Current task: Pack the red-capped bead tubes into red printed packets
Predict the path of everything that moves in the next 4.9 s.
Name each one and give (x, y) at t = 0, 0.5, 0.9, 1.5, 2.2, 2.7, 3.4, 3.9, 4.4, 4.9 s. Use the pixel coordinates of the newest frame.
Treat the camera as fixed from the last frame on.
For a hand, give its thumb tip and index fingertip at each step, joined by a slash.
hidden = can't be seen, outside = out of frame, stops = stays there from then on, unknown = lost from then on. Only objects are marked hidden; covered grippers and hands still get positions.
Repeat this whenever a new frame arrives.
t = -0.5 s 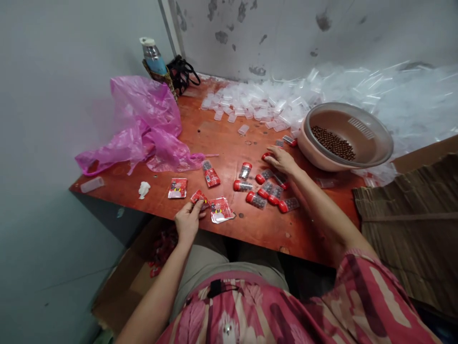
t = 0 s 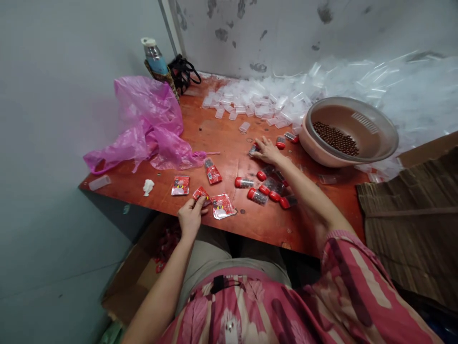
red printed packet: (201, 195) (202, 196) (202, 196) (202, 195) (200, 196) (214, 208) (224, 212) (227, 211) (229, 218) (236, 229)
red-capped bead tube: (288, 202) (288, 202) (288, 202) (288, 202) (287, 203) (251, 221) (237, 227) (235, 229) (235, 240) (235, 254)
red-capped bead tube: (266, 173) (265, 168) (270, 156) stops
left hand: (204, 197)/(204, 199) (204, 198)/(205, 201) (204, 198)/(205, 200) (205, 198)/(205, 202) (203, 198)/(203, 205) (214, 206)/(217, 210) (227, 220)/(228, 215) (234, 223)/(237, 229) (237, 228)/(238, 235) (240, 240)/(237, 246)
right hand: (252, 154)/(255, 141) (267, 165)/(262, 160) (258, 186)/(251, 166) (261, 182)/(256, 160) (287, 200)/(280, 186) (252, 227)/(252, 218) (232, 233)/(238, 230) (234, 231)/(237, 236) (235, 236)/(239, 238) (240, 214)/(243, 217)

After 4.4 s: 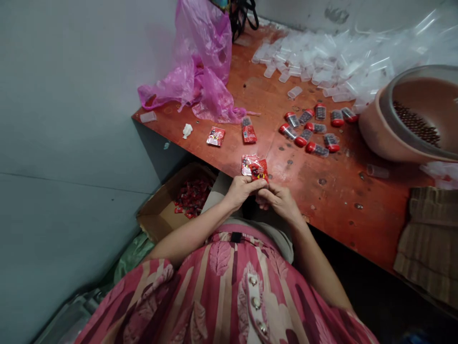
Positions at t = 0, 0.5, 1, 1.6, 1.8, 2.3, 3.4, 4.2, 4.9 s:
red printed packet: (259, 171) (264, 183) (253, 165) (236, 178) (203, 183) hidden hidden hidden hidden
red printed packet: hidden hidden hidden (252, 164) (252, 164) (252, 163) (249, 163) (243, 159) (246, 154)
red-capped bead tube: (261, 191) (258, 202) (257, 182) (242, 187) (206, 185) hidden hidden hidden hidden
red-capped bead tube: (303, 138) (303, 138) (303, 138) (303, 138) (303, 138) (303, 138) (303, 134) (258, 175) (259, 172)
left hand: (267, 180)/(264, 189) (266, 192)/(259, 198) (262, 175)/(260, 176) (241, 189)/(244, 190) (207, 189)/(208, 188) (251, 167)/(250, 160) (247, 168)/(246, 170) (245, 156)/(244, 161) (251, 158)/(250, 161)
right hand: (262, 188)/(263, 193) (274, 168)/(273, 174) (261, 192)/(264, 189) (247, 191)/(255, 187) (252, 185)/(257, 186) (263, 182)/(265, 189) (294, 136)/(293, 133) (266, 179)/(263, 173) (266, 179)/(268, 169)

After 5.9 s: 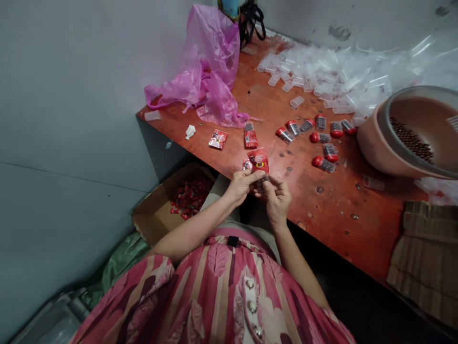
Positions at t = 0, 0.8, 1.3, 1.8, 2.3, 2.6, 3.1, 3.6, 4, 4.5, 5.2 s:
red printed packet: (259, 162) (257, 164) (266, 175) (254, 168) (257, 164) (253, 168) (251, 174) hidden hidden hidden hidden
red-capped bead tube: (260, 179) (258, 182) (256, 184) (249, 186) (256, 182) (255, 182) (251, 184) hidden hidden hidden hidden
left hand: (265, 172)/(263, 177) (262, 175)/(257, 180) (261, 183)/(260, 188) (254, 179)/(255, 182) (257, 170)/(256, 180) (255, 175)/(253, 185) (254, 182)/(254, 191) (219, 185)/(217, 178) (252, 171)/(253, 165) (258, 172)/(258, 163) (254, 169)/(252, 173)
right hand: (267, 183)/(269, 178) (266, 182)/(267, 181) (276, 170)/(273, 167) (277, 170)/(275, 167) (257, 190)/(258, 188) (255, 190)/(256, 189) (253, 188)/(262, 183) (253, 184)/(258, 180) (261, 185)/(263, 183) (266, 168)/(271, 162) (321, 163)/(319, 161)

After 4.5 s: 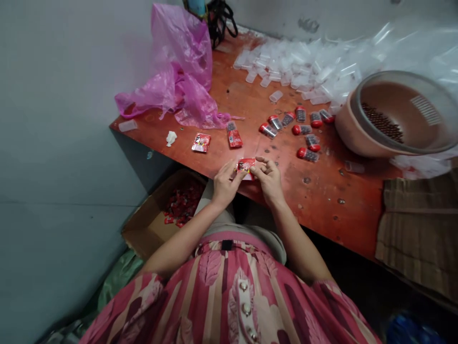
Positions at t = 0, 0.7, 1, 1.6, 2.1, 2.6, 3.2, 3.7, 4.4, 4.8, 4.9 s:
red printed packet: (246, 167) (236, 171) (235, 167) (244, 166) (248, 164) (246, 164) (257, 181) (240, 160) (238, 166) (230, 173) (218, 175)
red-capped bead tube: (308, 155) (307, 151) (257, 185) (251, 183) (250, 184) (248, 185) (248, 197) (243, 180) (240, 183) (233, 186) (221, 187)
left hand: (244, 171)/(243, 163) (240, 169)/(238, 174) (237, 164)/(235, 168) (248, 168)/(246, 173) (254, 173)/(252, 179) (253, 174)/(251, 181) (258, 190)/(247, 196) (243, 167)/(247, 175) (239, 173)/(243, 181) (238, 183)/(239, 186) (221, 185)/(223, 186)
right hand: (251, 167)/(256, 159) (304, 154)/(302, 153) (261, 184)/(261, 180) (252, 184)/(252, 183) (254, 181)/(253, 181) (253, 181)/(255, 181) (257, 164)/(258, 172) (244, 189)/(248, 184) (244, 190)/(247, 186) (235, 188)/(244, 178) (228, 194)/(236, 179)

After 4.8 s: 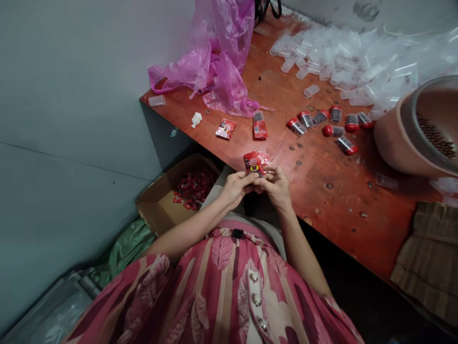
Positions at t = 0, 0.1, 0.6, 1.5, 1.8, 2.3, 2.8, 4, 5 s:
red printed packet: (253, 163) (241, 163) hidden hidden hidden hidden hidden hidden hidden
red printed packet: hidden (260, 161) (260, 161) (262, 157) (252, 155) (243, 156) (258, 152) (272, 151) (257, 159)
red-capped bead tube: (257, 176) (245, 175) hidden hidden hidden hidden hidden hidden hidden
red-capped bead tube: (296, 126) (296, 126) (296, 126) (296, 126) (293, 122) (282, 154) (266, 171) (272, 172) (262, 172)
left hand: (261, 174)/(260, 178) (243, 174)/(243, 175) (256, 168)/(256, 157) (263, 160)/(262, 165) (252, 155)/(251, 161) (244, 148)/(245, 155) (260, 150)/(258, 159) (276, 163)/(271, 170) (267, 174)/(264, 181)
right hand: (256, 179)/(266, 171) (248, 183)/(257, 170) (271, 176)/(272, 174) (265, 158)/(271, 152) (282, 134)/(287, 130) (285, 152)/(283, 159) (269, 177)/(266, 179) (274, 173)/(269, 176) (264, 174)/(267, 180)

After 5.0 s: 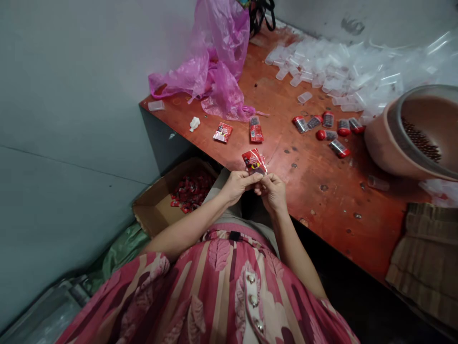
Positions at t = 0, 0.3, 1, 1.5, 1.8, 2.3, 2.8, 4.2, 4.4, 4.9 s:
red printed packet: (254, 161) (220, 171) hidden hidden hidden hidden hidden hidden hidden hidden
red printed packet: hidden (257, 163) (257, 163) (267, 159) (262, 161) (246, 155) (254, 153) (262, 161) (267, 196) (255, 204)
red-capped bead tube: (259, 174) (227, 171) hidden hidden hidden hidden hidden hidden hidden hidden
red-capped bead tube: (301, 124) (301, 124) (301, 124) (301, 124) (301, 124) (298, 127) (262, 171) (260, 182) (259, 212) (250, 219)
left hand: (264, 176)/(261, 183) (241, 182)/(242, 181) (256, 165)/(258, 161) (265, 161)/(265, 160) (266, 164)/(262, 170) (248, 151)/(247, 157) (256, 149)/(254, 159) (269, 174)/(265, 180) (270, 204)/(266, 206) (256, 212)/(253, 216)
right hand: (261, 176)/(264, 182) (244, 175)/(252, 180) (270, 174)/(271, 183) (271, 161)/(277, 153) (283, 143)/(283, 144) (295, 127)/(297, 133) (265, 175)/(262, 176) (272, 178)/(268, 179) (272, 185)/(268, 182) (270, 195)/(267, 196)

